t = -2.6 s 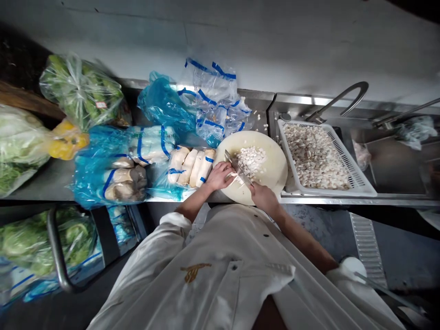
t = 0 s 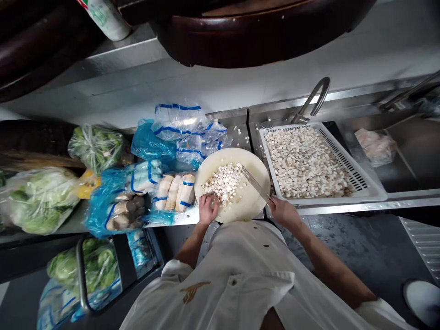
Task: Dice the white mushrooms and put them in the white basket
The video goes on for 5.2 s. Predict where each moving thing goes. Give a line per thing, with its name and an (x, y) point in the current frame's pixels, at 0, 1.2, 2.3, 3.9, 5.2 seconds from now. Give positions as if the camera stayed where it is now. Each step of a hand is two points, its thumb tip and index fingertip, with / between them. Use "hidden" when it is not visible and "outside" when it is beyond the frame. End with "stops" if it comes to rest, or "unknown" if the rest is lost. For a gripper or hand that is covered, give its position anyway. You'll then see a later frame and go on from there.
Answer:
steel cleaver: (256, 184) (253, 188) (304, 197) (252, 194) (318, 163)
pile of diced white mushroom: (224, 182) (226, 180) (308, 162) (226, 181) (227, 180)
left hand: (217, 201)/(216, 199) (234, 199)/(229, 182) (299, 169)/(301, 163) (246, 183)/(244, 173) (282, 160)/(283, 159)
right hand: (269, 202)/(271, 206) (264, 210)/(265, 205) (306, 205)/(308, 208) (254, 208)/(259, 213) (308, 186)/(310, 194)

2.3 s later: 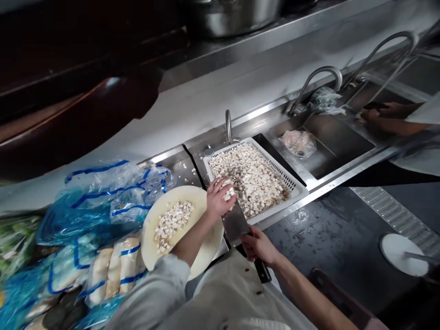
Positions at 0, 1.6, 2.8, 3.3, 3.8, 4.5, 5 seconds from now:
steel cleaver: (237, 226) (203, 234) (239, 186) (170, 216) (184, 229) (192, 224) (269, 205)
pile of diced white mushroom: (226, 192) (164, 235) (159, 238) (154, 243) (158, 243) (177, 216) (240, 171)
left hand: (232, 194)/(233, 188) (192, 225)/(189, 214) (212, 193)/(213, 191) (186, 250)/(162, 240) (180, 240)/(168, 222) (183, 209)/(182, 203) (247, 168)/(247, 165)
right hand: (238, 237)/(245, 236) (206, 251)/(214, 253) (237, 214)/(244, 218) (187, 230)/(190, 226) (194, 243)/(203, 241) (196, 242)/(200, 241) (272, 228)/(280, 233)

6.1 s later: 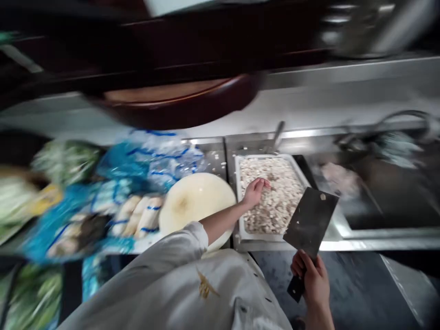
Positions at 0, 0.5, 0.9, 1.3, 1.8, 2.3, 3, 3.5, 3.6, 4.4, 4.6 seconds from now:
steel cleaver: (309, 225) (216, 205) (210, 202) (206, 199) (207, 215) (189, 215) (183, 207) stops
large white king oyster mushroom: (124, 215) (124, 215) (133, 210) (105, 215) (188, 213) (188, 216) (185, 215) (184, 216) (185, 216) (185, 214) (186, 212)
left hand: (263, 179)/(268, 185) (135, 215)/(137, 214) (151, 212)/(146, 204) (105, 221)/(107, 209) (188, 226)/(190, 210) (190, 227)/(188, 213) (186, 227)/(187, 214) (185, 227)/(185, 214) stops
right hand: (299, 248)/(306, 261) (218, 225)/(221, 228) unknown

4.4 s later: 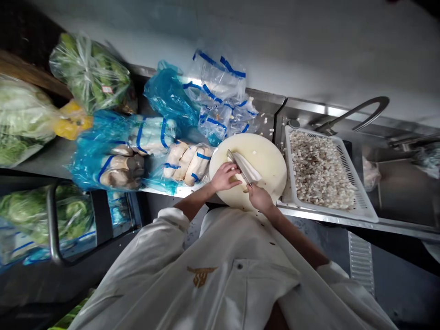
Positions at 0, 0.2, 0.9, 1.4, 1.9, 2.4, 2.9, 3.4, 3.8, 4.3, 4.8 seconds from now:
steel cleaver: (240, 169) (242, 168) (244, 170) (244, 172) (240, 167) (267, 153) (271, 169) (270, 167) (269, 167) (271, 171) (266, 174)
large white king oyster mushroom: (241, 173) (243, 172) (244, 174) (243, 173) (244, 171) (246, 171) (246, 171) (246, 171) (247, 174) (236, 181) (241, 170)
left hand: (242, 184)/(241, 174) (241, 184)/(240, 174) (241, 182)/(240, 174) (241, 182)/(239, 174) (241, 181)/(238, 173) (245, 190)/(244, 185) (237, 210)/(229, 214) unknown
right hand: (250, 187)/(250, 190) (251, 188)/(253, 187) (254, 188)/(254, 192) (252, 190)/(253, 192) (250, 185)/(251, 186) (273, 179)/(269, 181) (277, 187)/(275, 190) (277, 186)/(275, 188) (275, 185)/(273, 186) (275, 190)/(272, 191) (271, 194)/(268, 196)

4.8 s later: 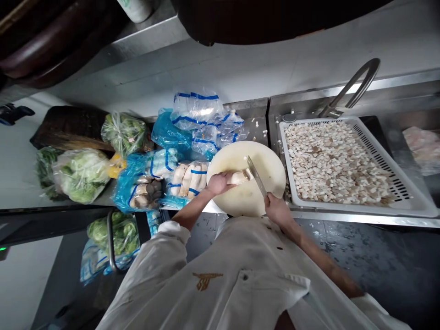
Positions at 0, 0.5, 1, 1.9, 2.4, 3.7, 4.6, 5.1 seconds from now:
steel cleaver: (257, 178) (251, 177) (241, 185) (230, 175) (235, 174) (233, 176) (233, 174) (234, 179)
left hand: (234, 185)/(232, 174) (235, 191)/(240, 181) (231, 193)/(231, 184) stops
right hand: (265, 198)/(265, 200) (262, 195)/(262, 197) (256, 201)/(259, 205) (242, 189)/(246, 192) (248, 192)/(255, 196) (246, 193)/(252, 197) (244, 191)/(248, 191) (247, 195)/(252, 197)

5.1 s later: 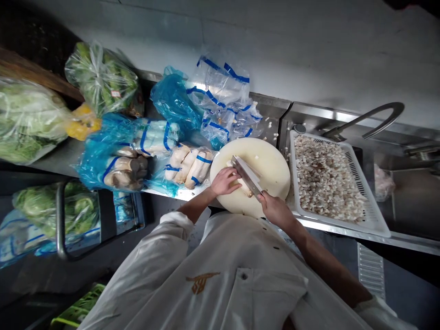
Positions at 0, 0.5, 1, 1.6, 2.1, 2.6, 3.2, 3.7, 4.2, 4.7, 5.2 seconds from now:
steel cleaver: (247, 177) (244, 173) (264, 170) (257, 192) (276, 173) (270, 170) (260, 160) (251, 162) (248, 164) (243, 168) (239, 168)
large white king oyster mushroom: (245, 179) (246, 178) (244, 176) (237, 175) (247, 171) (246, 170) (247, 174) (243, 175) (242, 177) stops
left hand: (241, 186)/(242, 178) (241, 185)/(240, 179) (238, 181)/(241, 177) (237, 181)/(226, 172) (245, 185)/(243, 161) (246, 182)/(242, 162) (250, 185)/(244, 165) (248, 187)/(240, 166) (246, 188)/(238, 167) (243, 192)/(235, 170) (238, 194)/(235, 174)
right hand: (260, 197)/(261, 200) (252, 190)/(253, 190) (271, 194)/(269, 194) (268, 208)/(266, 210) (284, 192)/(282, 194) (280, 189)/(277, 189) (269, 178)/(269, 181) (263, 178)/(262, 180) (258, 181)/(259, 183) (254, 185)/(255, 186) (251, 186)/(252, 188)

